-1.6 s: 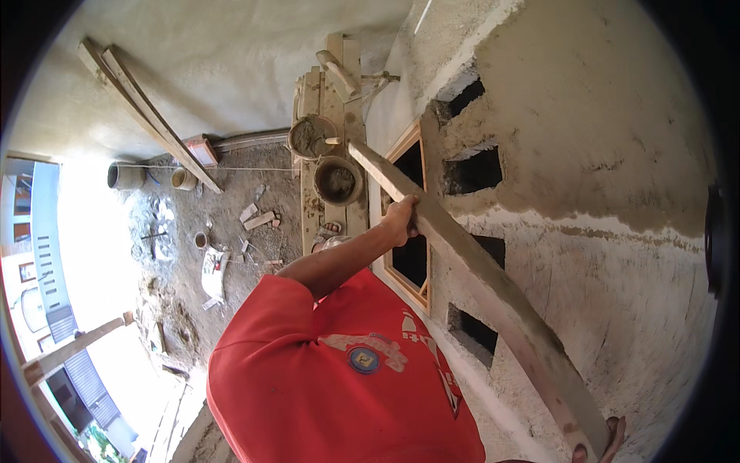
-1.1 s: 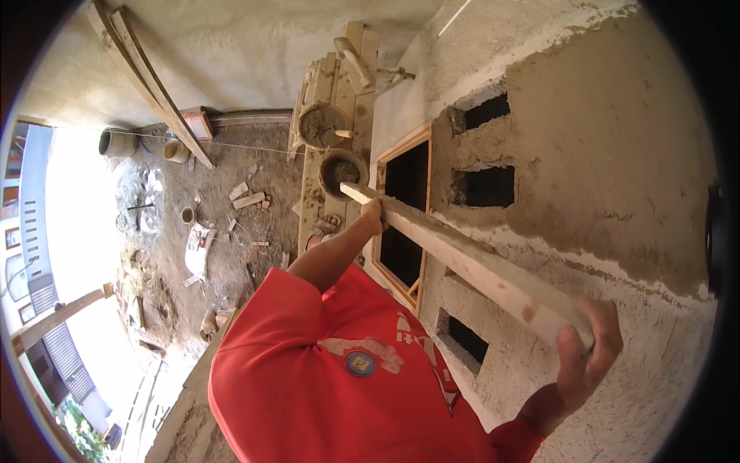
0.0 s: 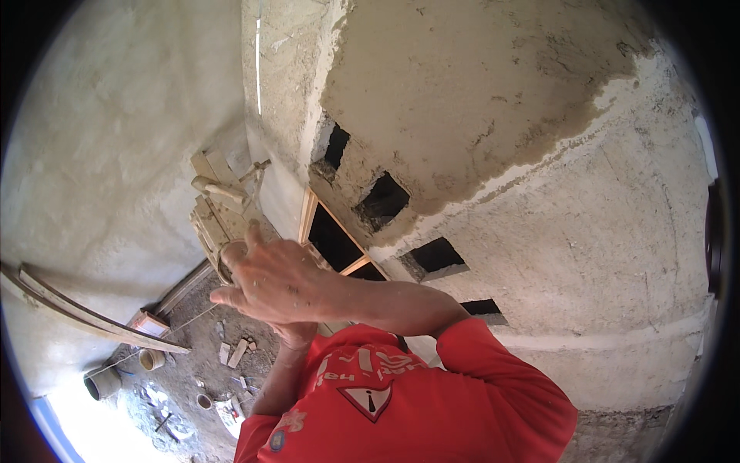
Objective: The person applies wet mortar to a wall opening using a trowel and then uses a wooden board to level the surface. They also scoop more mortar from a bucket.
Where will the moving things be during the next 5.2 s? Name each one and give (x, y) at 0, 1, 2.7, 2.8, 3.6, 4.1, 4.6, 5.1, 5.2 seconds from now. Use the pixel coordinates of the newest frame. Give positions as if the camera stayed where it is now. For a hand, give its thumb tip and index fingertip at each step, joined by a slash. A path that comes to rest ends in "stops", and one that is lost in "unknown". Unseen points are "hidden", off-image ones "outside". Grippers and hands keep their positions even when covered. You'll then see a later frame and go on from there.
long wooden leveling board: (273, 240) (234, 277) (240, 331) (239, 327) (248, 308) (261, 317) (255, 319) (232, 291) (227, 284)
metal trowel with wooden handle: (253, 258) (253, 258) (248, 258) (252, 254) (283, 262) (313, 291) (290, 276) (293, 268) (293, 261)
left hand: (304, 289)/(259, 277) (229, 270)/(187, 289) (207, 404)/(196, 393) (206, 400)/(194, 390) (264, 328)/(223, 332) (261, 379)/(243, 364) (234, 390)/(214, 370) (240, 321)/(213, 311) (244, 296)/(208, 295)
right hand: (224, 296)/(244, 249) (398, 308)/(405, 308) (260, 257)/(264, 254) (263, 254)/(267, 251) (331, 265)/(303, 254) (333, 293)/(316, 285) (301, 285)/(301, 281) (305, 278)/(307, 271) (312, 279)/(309, 269)

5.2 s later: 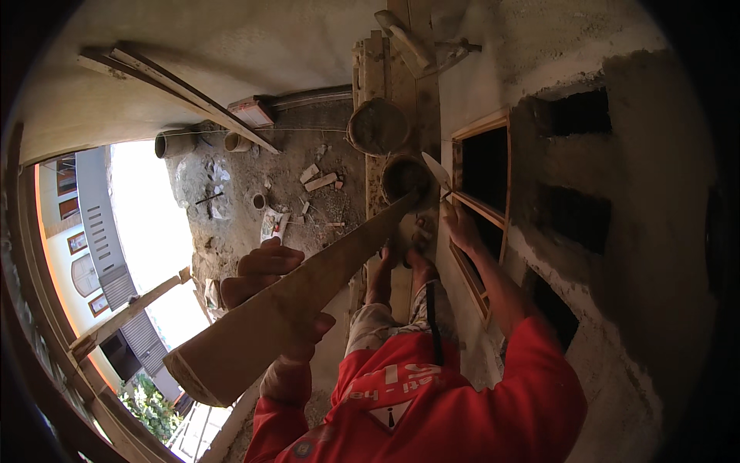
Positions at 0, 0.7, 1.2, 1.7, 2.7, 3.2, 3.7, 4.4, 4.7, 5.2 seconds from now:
long wooden leveling board: (324, 275) (361, 252) (264, 324) (223, 329) outside outside outside outside outside (464, 460)
metal trowel with wooden handle: (443, 185) (426, 288) (410, 221) (455, 229) (422, 389) (365, 378) (336, 395) (320, 390) (321, 393) (334, 406)
left hand: (339, 325)/(278, 271) (395, 293)/(335, 231) unknown
right hand: (445, 220)/(451, 206) (420, 352)/(438, 313) (415, 252)/(420, 243) (448, 257)/(459, 247) (409, 385)/(409, 385) (356, 373)/(351, 370) (332, 389)/(326, 384) (319, 386)/(315, 380) (319, 390)/(314, 384) (331, 399)/(327, 397)

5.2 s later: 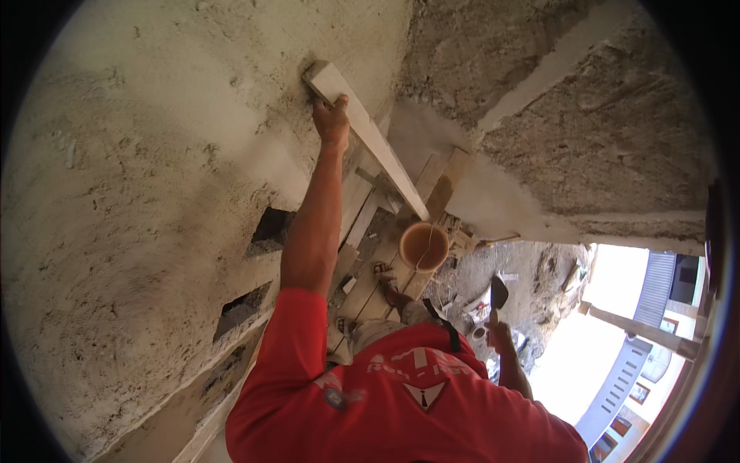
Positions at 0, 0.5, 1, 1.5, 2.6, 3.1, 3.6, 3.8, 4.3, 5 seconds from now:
metal trowel with wooden handle: (496, 303) (461, 246) (446, 233) (438, 237) (289, 406) (279, 372) (288, 338) (290, 336) (296, 331) (299, 332)
orange water bucket: (424, 247) (424, 247) (419, 246) (407, 260) (329, 385) (341, 377) (349, 375) (346, 378) (345, 381) (352, 382)
left hand: (346, 97)/(331, 96) (344, 246)/(323, 236) (315, 352)/(307, 354) (370, 314)/(359, 307) (368, 351)/(365, 352) (363, 371)/(361, 369) (374, 365)/(370, 368) (365, 374)/(364, 371) (363, 375)/(364, 373) (373, 377)/(375, 375)
right hand: (487, 322)/(487, 328) (447, 260)/(446, 265) (431, 238)/(429, 240) (416, 259)/(418, 258) (308, 410)/(310, 405) (301, 373)/(302, 368) (307, 339)/(310, 334) (309, 338)/(313, 332) (316, 334)/(319, 328) (322, 336)/(327, 331)

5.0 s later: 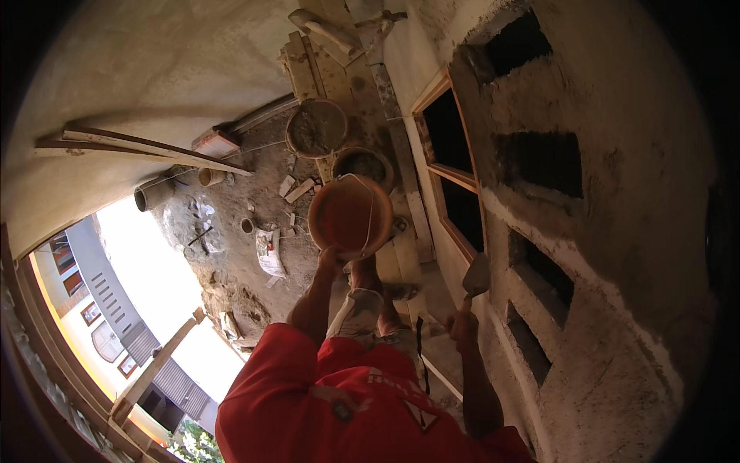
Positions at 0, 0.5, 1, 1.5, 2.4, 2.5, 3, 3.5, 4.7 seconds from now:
metal trowel with wooden handle: (472, 289) (472, 289) (474, 304) (462, 323) (393, 183) (388, 174) (377, 182) (377, 190) (401, 157)
orange water bucket: (350, 216) (353, 216) (352, 189) (369, 98) (361, 86) stops
dark mortar-coated bucket: (363, 169) (363, 169) (363, 169) (363, 169) (363, 169) (363, 169) (366, 178) (368, 173) (328, 214)
left hand: (340, 248)/(338, 245) (338, 245)/(342, 243) (343, 225)/(345, 219) (366, 123)/(368, 120) (363, 103)/(363, 102) (366, 107)/(365, 106) (350, 197)/(345, 195) (350, 191)/(347, 189) (319, 238)/(315, 231)
right hand: (451, 316)/(449, 322) (452, 315)/(450, 322) (462, 322)/(455, 331) (446, 344)/(444, 344) (407, 209)/(402, 189) (398, 192)/(394, 177) (383, 197)/(384, 191) (385, 201)/(385, 198) (412, 164)/(411, 155)

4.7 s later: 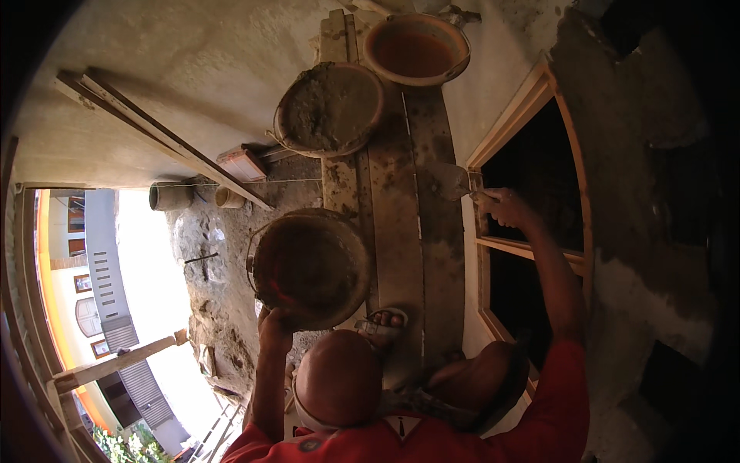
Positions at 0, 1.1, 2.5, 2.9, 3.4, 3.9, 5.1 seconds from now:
metal trowel with wooden handle: (465, 189) (442, 238) (425, 247) (402, 219) (406, 246) (416, 234) (408, 221)
dark mortar-coated bucket: (310, 269) (349, 261) (388, 230) (382, 232) (381, 235) (390, 227) (391, 224)
left hand: (285, 309)/(282, 293) (312, 293)/(311, 283) (358, 255)/(357, 241) (343, 242)/(353, 248) (341, 248)/(343, 239) (352, 242)/(338, 224) (347, 238)/(341, 209)
right hand: (485, 203)/(482, 189) (442, 255)/(448, 245) (454, 253)/(448, 244) (431, 232)/(423, 218) (437, 259)/(440, 257) (439, 252)/(442, 250) (440, 242)/(445, 237)

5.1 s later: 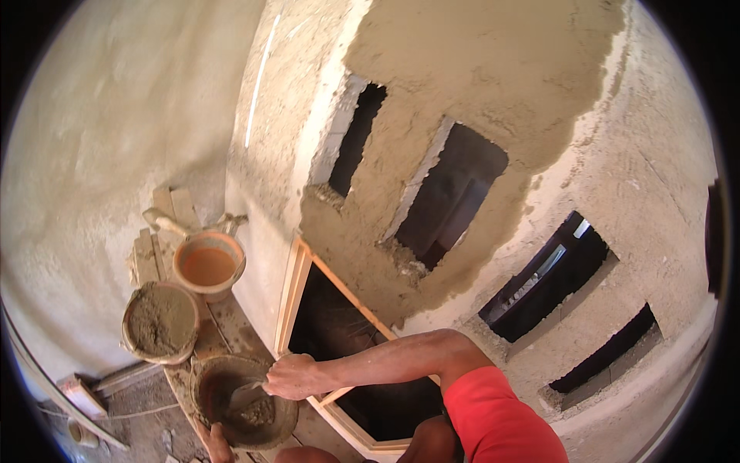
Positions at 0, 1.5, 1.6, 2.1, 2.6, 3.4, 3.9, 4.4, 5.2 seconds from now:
metal trowel with wooden handle: (256, 388) (255, 390) (255, 384) (247, 386) (259, 401) (264, 404) (239, 367) (259, 397) (263, 395)
right hand: (285, 390)/(286, 386) (276, 398)/(279, 395) (274, 393)/(278, 391) (271, 388)/(272, 386) (282, 401)/(283, 397) (292, 403)/(289, 399) (266, 371)/(268, 368) (288, 401)/(291, 399) (290, 398)/(293, 398)

